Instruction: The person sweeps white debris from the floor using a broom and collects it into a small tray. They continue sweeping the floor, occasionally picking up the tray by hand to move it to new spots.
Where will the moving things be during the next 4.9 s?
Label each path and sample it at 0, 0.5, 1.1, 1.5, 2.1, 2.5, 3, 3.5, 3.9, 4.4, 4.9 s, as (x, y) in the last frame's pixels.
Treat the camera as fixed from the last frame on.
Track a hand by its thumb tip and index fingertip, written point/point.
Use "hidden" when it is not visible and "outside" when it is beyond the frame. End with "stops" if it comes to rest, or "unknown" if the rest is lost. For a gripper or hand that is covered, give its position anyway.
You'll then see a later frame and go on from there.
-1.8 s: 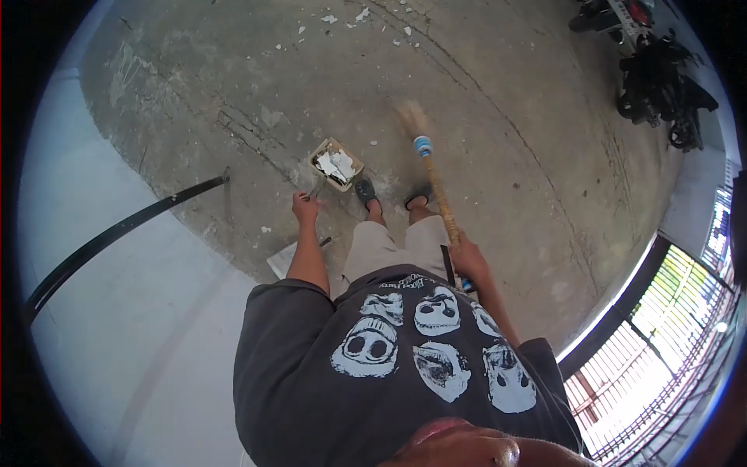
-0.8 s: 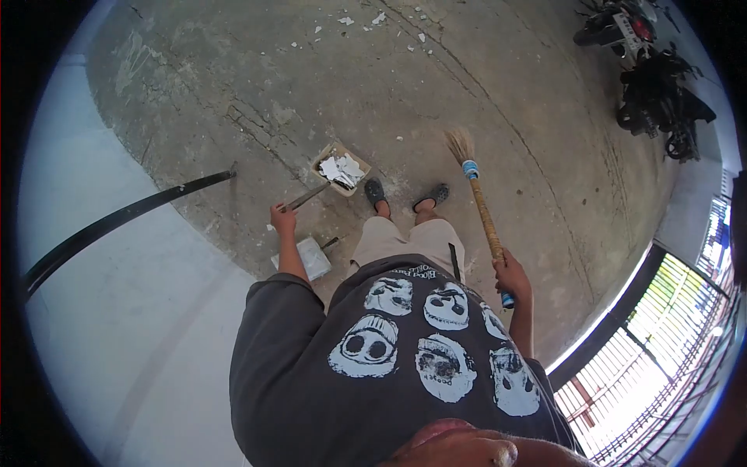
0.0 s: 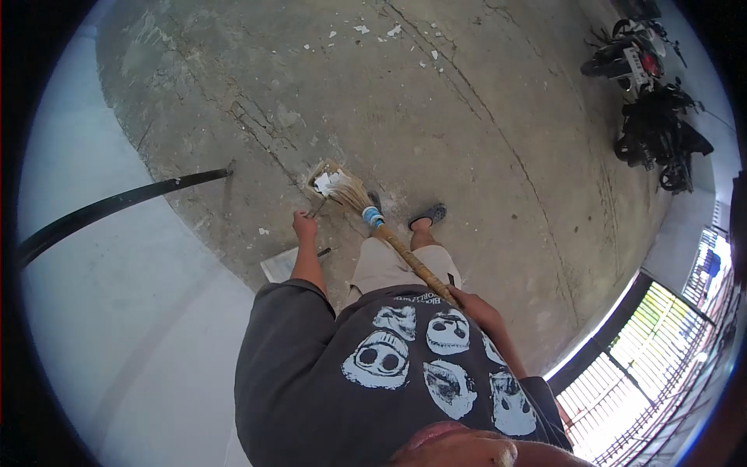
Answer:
straw broom with blue collar: (391, 238) (473, 247) (496, 275) (505, 252) (548, 248) (552, 236) (524, 281) (556, 233) (513, 274) (529, 268) (523, 312)
beige long-handled dustpan tray: (327, 183) (342, 192) (351, 194) (381, 200) (456, 205) (475, 210) (491, 214) (489, 215) (470, 214) (466, 217) (466, 209)
left hand: (310, 216)/(303, 213) (310, 209)/(310, 211) (315, 219)/(306, 211) (336, 212)/(334, 212) (416, 218)/(414, 217) (443, 227)/(441, 224) (474, 233)/(471, 231) (457, 244)/(454, 242) (446, 245)/(442, 242) (443, 237)/(439, 235) (443, 225)/(443, 222)
right hand: (448, 308)/(450, 287) (480, 313)/(484, 300) (471, 334)/(480, 327) (487, 307)/(486, 310) (534, 296)/(533, 297) (540, 286)/(540, 283) (534, 341)/(534, 331) (551, 288)/(552, 281) (528, 323)/(531, 315) (526, 342)/(530, 335) (505, 337)/(498, 341)

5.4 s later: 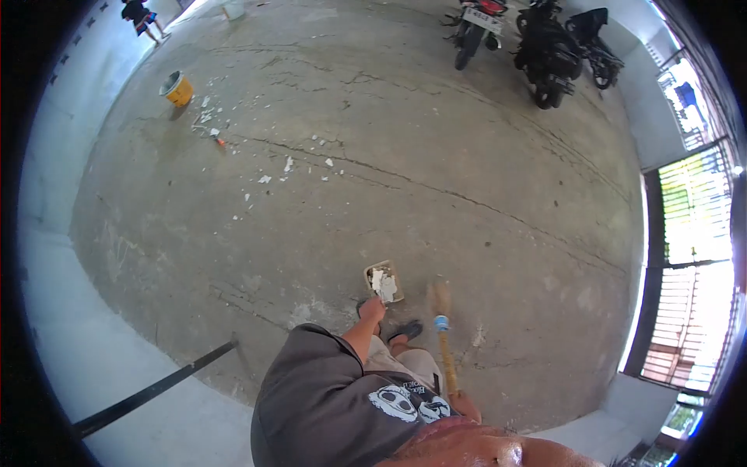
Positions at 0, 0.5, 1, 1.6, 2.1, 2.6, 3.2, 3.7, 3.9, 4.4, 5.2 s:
straw broom with blue collar: (445, 344) (456, 357) (479, 357) (439, 354) (462, 344) (413, 297) (381, 250) (384, 225) (376, 220) (375, 213) (328, 222)
beige long-handled dustpan tray: (383, 284) (382, 286) (384, 293) (385, 292) (362, 298) (319, 303) (289, 291) (306, 272) (317, 263) (318, 243) (277, 243)
left hand: (382, 305)/(380, 302) (388, 307)/(384, 305) (386, 310)/(381, 305) (386, 308)/(382, 303) (360, 307)/(359, 305) (322, 309)/(323, 309) (289, 304)/(290, 305) (291, 297)/(291, 298) (295, 287)/(295, 289) (296, 265)/(298, 267) (261, 245)/(264, 248)
right hand: (450, 397)/(452, 397) (467, 411)/(462, 416) (476, 394)/(475, 400) (466, 412)/(466, 410) (474, 395)/(475, 401) (452, 339)/(456, 343) (419, 273)/(427, 277) (412, 247)/(418, 251) (401, 248)/(407, 253) (390, 221)/(395, 228) (357, 254)/(356, 257)

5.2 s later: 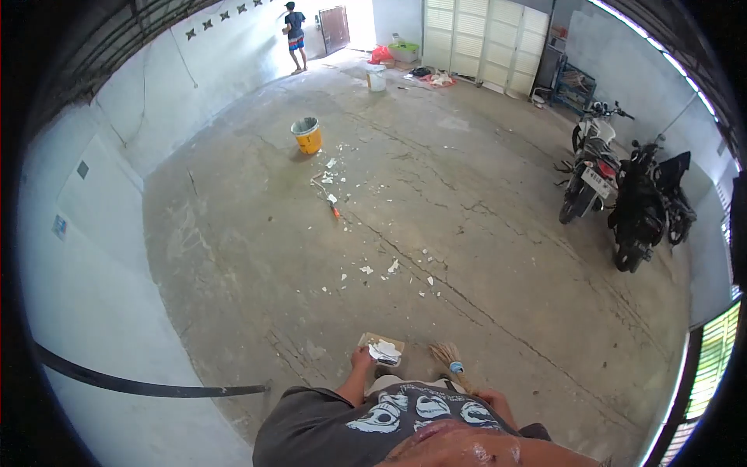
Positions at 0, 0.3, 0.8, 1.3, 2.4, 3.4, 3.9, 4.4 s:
straw broom with blue collar: (459, 371) (450, 372) (427, 324) (379, 260) (384, 224) (392, 237) (388, 270) (386, 226)
beige long-handled dustpan tray: (382, 351) (358, 344) (325, 355) (315, 375) (349, 274) (337, 271) (335, 288) (338, 288)
left hand: (367, 347)/(367, 349) (351, 344)/(351, 346) (319, 365)/(324, 368) (313, 377)/(315, 379) (335, 301)/(336, 305) (341, 293)/(341, 295) (345, 305)/(345, 306) (342, 311)/(342, 310)
right hand: (474, 402)/(470, 403) (461, 383)/(458, 387) (437, 338)/(441, 342) (399, 287)/(405, 292) (413, 244)/(420, 246) (426, 245)/(436, 248) (436, 265)/(442, 261) (419, 235)/(428, 235)

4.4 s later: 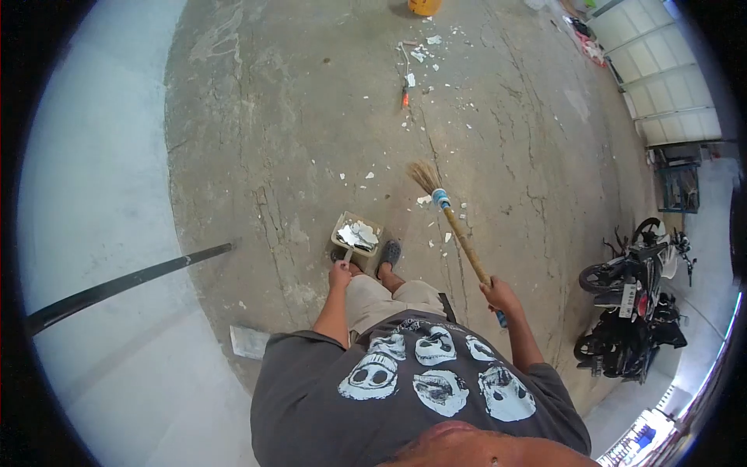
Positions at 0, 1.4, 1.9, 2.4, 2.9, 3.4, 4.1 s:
straw broom with blue collar: (459, 233) (431, 227) (437, 244) (389, 213) (338, 279) (369, 268) (358, 294)
beige long-handled dustpan tray: (357, 236) (351, 245) (344, 252) (319, 242) (301, 232) (295, 233) (294, 233)
left hand: (348, 267)/(348, 264) (345, 274)/(343, 271) (329, 272)/(328, 270) (316, 263)/(314, 260) (304, 255)/(303, 254) (300, 263)/(301, 262) (298, 253)/(298, 253)
right hand: (481, 285)/(489, 286) (469, 292)/(473, 287) (459, 299)/(464, 301) (416, 266)/(424, 257) (380, 331)/(391, 324) (373, 337)/(384, 333) (372, 359)/(379, 356)

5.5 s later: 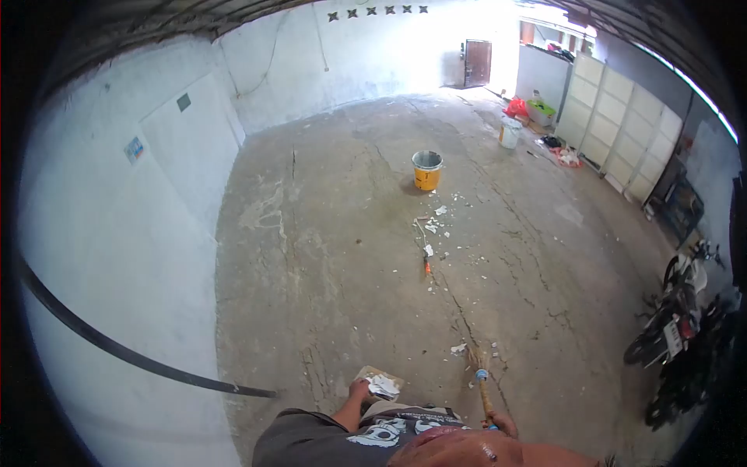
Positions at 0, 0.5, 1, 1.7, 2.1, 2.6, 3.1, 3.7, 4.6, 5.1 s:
straw broom with blue collar: (484, 388) (496, 393) (490, 384) (470, 356) (436, 338) (462, 352) (475, 350) (487, 404) (512, 411) (505, 404)
beige long-handled dustpan tray: (379, 384) (430, 373) (456, 354) (439, 312) (433, 304) (429, 316) (424, 332) (441, 340) (469, 390) (462, 385)
left hand: (368, 381)/(367, 382) (401, 363)/(401, 366) (430, 332)/(427, 334) (423, 315)/(422, 315) (420, 310)/(420, 310) (403, 310)/(403, 310) (404, 310)/(404, 311) (418, 320)/(418, 320) (442, 382)/(443, 382) (437, 389)/(437, 389)
right hand: (489, 413)/(485, 419) (486, 415)/(481, 421) (473, 397)/(467, 404) (448, 371)/(445, 375) (428, 370)/(423, 376) (433, 375)/(437, 377) (447, 374)/(465, 369) (478, 445)/(482, 445) (485, 450)/(487, 452) (491, 437)/(496, 435)

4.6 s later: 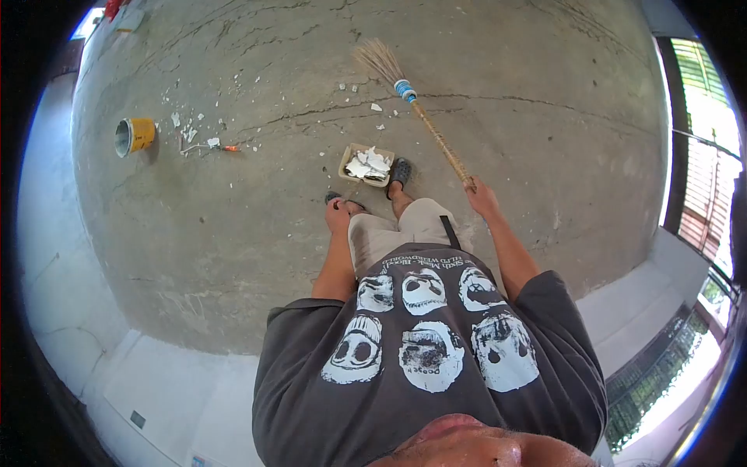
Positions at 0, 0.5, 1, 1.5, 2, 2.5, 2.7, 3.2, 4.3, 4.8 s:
straw broom with blue collar: (426, 121) (408, 130) (431, 188) (407, 149) (424, 181) (430, 154) (422, 197) (447, 169) (468, 171) (446, 214)
beige long-handled dustpan tray: (366, 166) (358, 169) (352, 174) (352, 179) (351, 183) (348, 181) (345, 181) (345, 181) (347, 180) (337, 198)
left hand: (340, 202)/(341, 200) (351, 206)/(351, 205) (353, 199)/(351, 198) (355, 218)/(354, 216) (355, 212)/(354, 211) (350, 214)/(349, 214) (349, 213)/(348, 213) (348, 215)/(347, 215) (344, 218)/(340, 220) (330, 233)/(327, 231)
right hand: (467, 184)/(472, 181) (450, 171)/(452, 160) (486, 222)/(486, 210) (462, 186)/(462, 170) (483, 211)/(484, 199) (469, 197)/(473, 187) (467, 225)/(468, 215) (487, 212)/(491, 203) (492, 213)/(495, 213) (457, 249)/(459, 253)

